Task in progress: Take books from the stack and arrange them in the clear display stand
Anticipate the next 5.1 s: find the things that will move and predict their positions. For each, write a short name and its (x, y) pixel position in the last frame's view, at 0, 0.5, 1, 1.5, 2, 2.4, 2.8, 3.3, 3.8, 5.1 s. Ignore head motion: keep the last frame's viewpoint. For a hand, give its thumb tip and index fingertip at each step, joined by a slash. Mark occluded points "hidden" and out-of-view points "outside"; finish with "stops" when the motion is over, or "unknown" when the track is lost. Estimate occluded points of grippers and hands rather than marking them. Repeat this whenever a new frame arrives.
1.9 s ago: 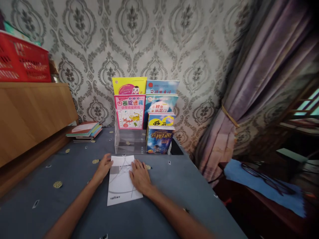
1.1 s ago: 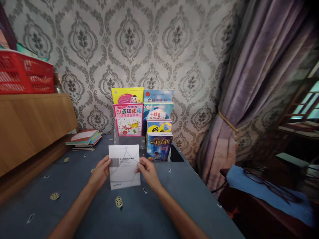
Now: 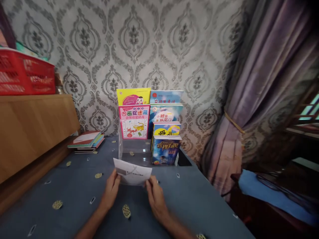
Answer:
white booklet with gray line design: (133, 174) (131, 169) (131, 151) (129, 115) (130, 120) (131, 121) (132, 123) stops
right hand: (146, 179)/(142, 182) (145, 177)/(141, 178) (144, 155)/(142, 157) (144, 118)/(144, 121) (143, 121)/(142, 123) (144, 124)/(143, 126) (146, 122)/(143, 123) (148, 121)/(144, 116) (145, 128)/(141, 120) (143, 132)/(140, 125)

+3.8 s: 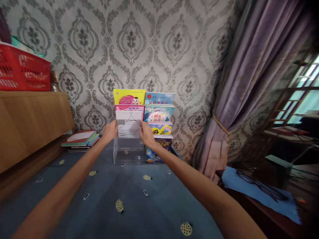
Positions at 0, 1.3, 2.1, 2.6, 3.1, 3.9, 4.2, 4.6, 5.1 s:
right hand: (141, 128)/(137, 120) (139, 132)/(136, 125) (134, 169)/(129, 161) (136, 176)/(131, 170) stops

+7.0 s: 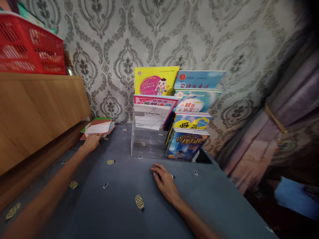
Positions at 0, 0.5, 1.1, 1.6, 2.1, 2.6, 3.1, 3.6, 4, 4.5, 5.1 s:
brown and white book: (97, 129) (101, 145) (106, 159) (106, 161) (107, 168) (110, 178) (116, 190) (129, 202) (149, 210) (159, 212) (161, 213)
left hand: (97, 139)/(102, 135) (102, 157)/(108, 154) (109, 146)/(107, 141) (108, 148)/(106, 143) (109, 154)/(107, 148) (112, 161)/(110, 153) (117, 168)/(115, 159) (125, 177)/(125, 165) (136, 181)/(138, 169) (145, 182)/(148, 171) (147, 182)/(149, 172)
right hand: (155, 173)/(149, 170) (154, 173)/(148, 170) (154, 174)/(148, 170) (154, 174)/(148, 170) (154, 174)/(148, 171) (153, 174)/(147, 170) (153, 174)/(147, 170) (152, 174)/(147, 169) (152, 176)/(147, 171) (151, 180)/(145, 169) (154, 180)/(156, 168)

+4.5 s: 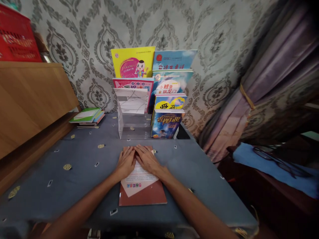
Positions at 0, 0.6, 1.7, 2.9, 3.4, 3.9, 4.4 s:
brown and white book: (140, 174) (140, 174) (140, 175) (142, 164) stops
left hand: (133, 158)/(136, 150) (134, 157)/(136, 150) (135, 158)/(137, 151) (137, 149)/(139, 144) (138, 150)/(140, 144) (137, 150)/(136, 143) (137, 149)/(137, 143)
right hand: (137, 155)/(133, 148) (140, 155)/(143, 146) (143, 156)/(144, 147) (149, 150)/(147, 144) (143, 151)/(142, 143) (148, 148)/(148, 142) (153, 142)/(150, 139)

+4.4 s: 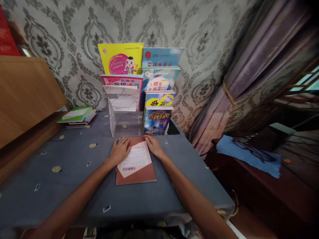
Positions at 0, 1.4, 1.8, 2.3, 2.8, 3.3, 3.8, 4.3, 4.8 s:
left hand: (129, 146)/(130, 140) (146, 158)/(152, 151) (136, 149)/(139, 142) (123, 148)/(126, 141) (120, 157)/(124, 149) (132, 158)/(135, 150) (145, 161)/(150, 155) (146, 169)/(153, 166) (149, 183)/(154, 167)

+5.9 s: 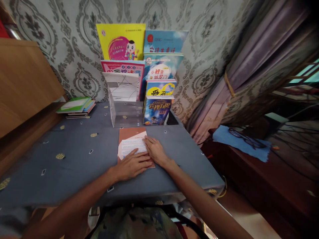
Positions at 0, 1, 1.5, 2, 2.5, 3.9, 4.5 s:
brown and white book: (135, 148) (123, 152) (124, 152) (125, 151) (124, 151) (124, 149) (125, 147)
left hand: (146, 169)/(153, 164) (146, 153)/(144, 147) (147, 146)/(144, 146) (147, 143)/(143, 146) (146, 143)/(144, 146) (126, 173)/(132, 158) (131, 169)/(134, 163)
right hand: (146, 144)/(141, 140) (149, 140)/(143, 138) (155, 133)/(151, 131) (157, 133)/(153, 131) (158, 131)/(154, 130) (141, 136)/(139, 132) (138, 144)/(134, 141)

